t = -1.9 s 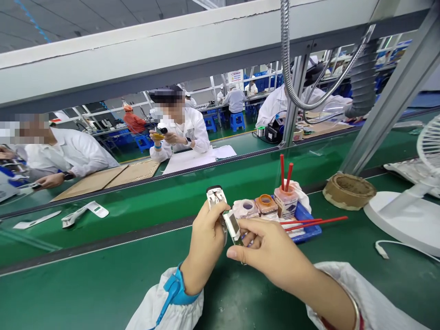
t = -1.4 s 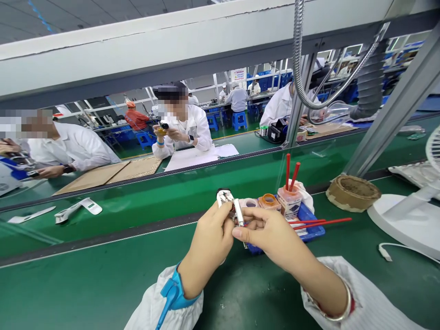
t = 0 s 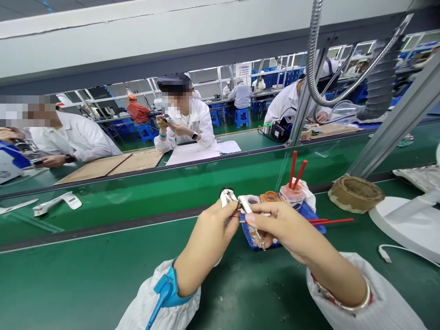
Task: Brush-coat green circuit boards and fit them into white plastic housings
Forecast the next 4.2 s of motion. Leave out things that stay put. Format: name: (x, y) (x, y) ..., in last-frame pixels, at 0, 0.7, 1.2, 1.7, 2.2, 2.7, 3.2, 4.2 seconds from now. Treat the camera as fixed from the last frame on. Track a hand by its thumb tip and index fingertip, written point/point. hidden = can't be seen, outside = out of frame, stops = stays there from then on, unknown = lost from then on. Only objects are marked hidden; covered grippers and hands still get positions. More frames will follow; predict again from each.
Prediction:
white plastic housing: (227, 204) (225, 222) (235, 228) (239, 227) (238, 227) (237, 224) (230, 220) (232, 222)
green circuit board with display: (247, 211) (233, 222) (241, 217) (241, 218) (240, 217) (236, 210) (228, 208) (230, 211)
left hand: (235, 215)/(244, 212) (232, 208)/(247, 203) (232, 207)/(225, 181) (238, 207)/(228, 180) (245, 211)/(226, 178) (240, 206)/(220, 178) (237, 207)/(237, 196) (241, 210)/(238, 202)
right hand: (242, 218)/(240, 222) (241, 224)/(234, 200) (254, 215)/(237, 197) (253, 214)/(236, 198) (250, 211)/(235, 196) (244, 211)/(247, 184) (230, 220)/(223, 223) (231, 226)/(222, 218)

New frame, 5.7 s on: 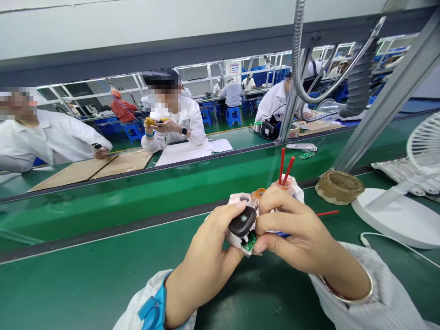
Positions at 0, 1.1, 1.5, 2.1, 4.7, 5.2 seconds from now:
white plastic housing: (241, 227) (223, 225) (220, 223) (209, 201) hidden hidden
green circuit board with display: (249, 243) (222, 213) (217, 209) (207, 194) hidden hidden
white plastic housing: (301, 147) (301, 147) (301, 147) (301, 147) (207, 164) hidden
green circuit board with display: hidden hidden hidden (274, 161) (216, 161) (184, 221)
red-handled brush: (283, 217) (283, 217) (283, 217) (283, 217) (366, 229) (270, 192)
left hand: (244, 239)/(246, 203) (232, 199)/(231, 196) (229, 197)/(227, 196) (209, 182)/(208, 182) (204, 159)/(202, 155) (161, 213)/(163, 207)
right hand: (253, 244)/(259, 241) (242, 207)/(245, 208) (218, 220)/(215, 211) (258, 214)/(247, 213) (339, 230)/(325, 229) (253, 189)/(257, 202)

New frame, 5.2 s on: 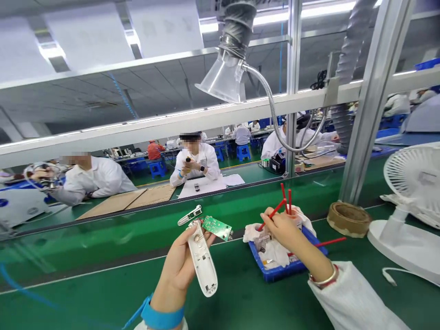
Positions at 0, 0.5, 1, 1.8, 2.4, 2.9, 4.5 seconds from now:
white plastic housing: (202, 259) (184, 281) (197, 280) (198, 279) (203, 277) (209, 277) (198, 245)
green circuit board with display: (217, 227) (215, 237) (226, 243) (231, 247) (233, 249) (240, 254) (212, 230)
red-handled brush: (274, 213) (298, 219) (285, 221) (293, 217) (300, 210) (309, 245) (287, 232)
left hand: (198, 227)/(199, 223) (192, 235)/(196, 225) (202, 238)/(206, 230) (209, 238)/(210, 232) (211, 240)/(214, 235) (217, 243)/(220, 238) (198, 232)/(197, 226)
right hand: (263, 213)/(266, 223) (275, 216)/(275, 224) (271, 218)/(273, 226) (273, 215)/(275, 222) (277, 211)/(281, 221) (305, 235)/(296, 244) (283, 221)/(285, 233)

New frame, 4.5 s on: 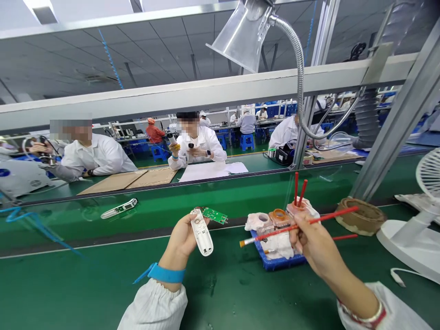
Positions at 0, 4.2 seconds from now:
white plastic housing: (201, 232) (240, 212)
green circuit board with display: (215, 216) (246, 214)
red-handled brush: (300, 225) (322, 204)
left hand: (199, 216)/(198, 210) (242, 195)/(249, 204)
right hand: (296, 214)/(295, 226) (352, 241)/(333, 235)

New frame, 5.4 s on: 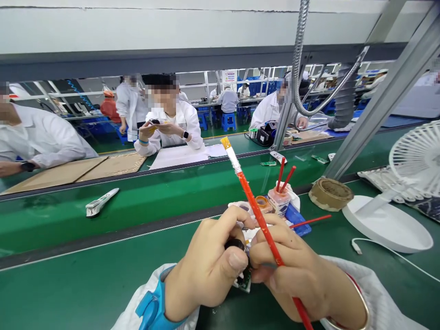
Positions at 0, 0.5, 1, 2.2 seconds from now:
white plastic housing: (237, 261) (236, 256) (236, 252) (243, 219)
green circuit board with display: (245, 275) (243, 267) (245, 261) (250, 217)
red-handled brush: (267, 234) (265, 229) hidden (287, 228)
left hand: (240, 249)/(256, 232) (227, 233)/(251, 227) (223, 207)/(252, 226) (211, 186)/(238, 199)

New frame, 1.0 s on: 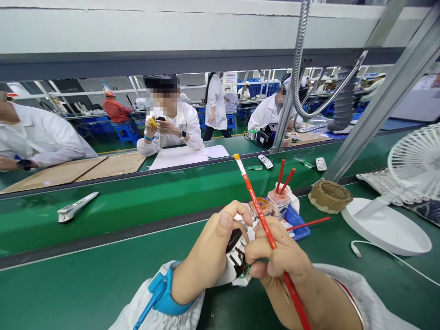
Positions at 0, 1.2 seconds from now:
white plastic housing: (235, 255) (242, 221)
green circuit board with display: (243, 264) (249, 219)
left hand: (222, 208)/(251, 228) (210, 187)/(237, 201)

